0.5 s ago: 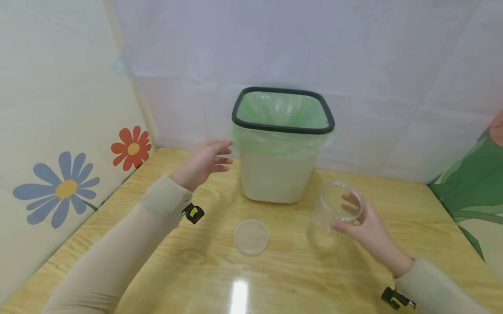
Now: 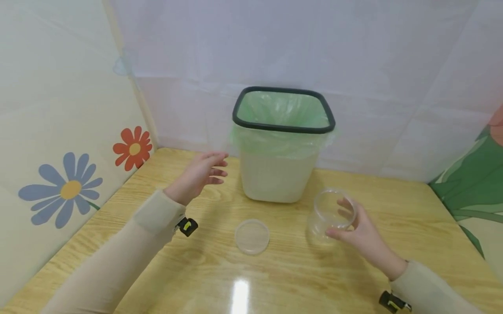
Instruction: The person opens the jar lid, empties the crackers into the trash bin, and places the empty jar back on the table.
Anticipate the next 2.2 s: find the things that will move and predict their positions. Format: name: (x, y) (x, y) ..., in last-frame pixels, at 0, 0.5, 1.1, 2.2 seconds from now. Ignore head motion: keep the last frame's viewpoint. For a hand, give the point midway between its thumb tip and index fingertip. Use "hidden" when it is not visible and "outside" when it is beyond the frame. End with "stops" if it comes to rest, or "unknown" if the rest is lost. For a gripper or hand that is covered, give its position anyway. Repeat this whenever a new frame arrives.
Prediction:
clear plastic jar: (331, 215) (327, 220) (323, 223) (318, 234)
left hand: (218, 156) (217, 163) (213, 171) (208, 180)
right hand: (326, 214) (323, 218) (319, 221) (313, 232)

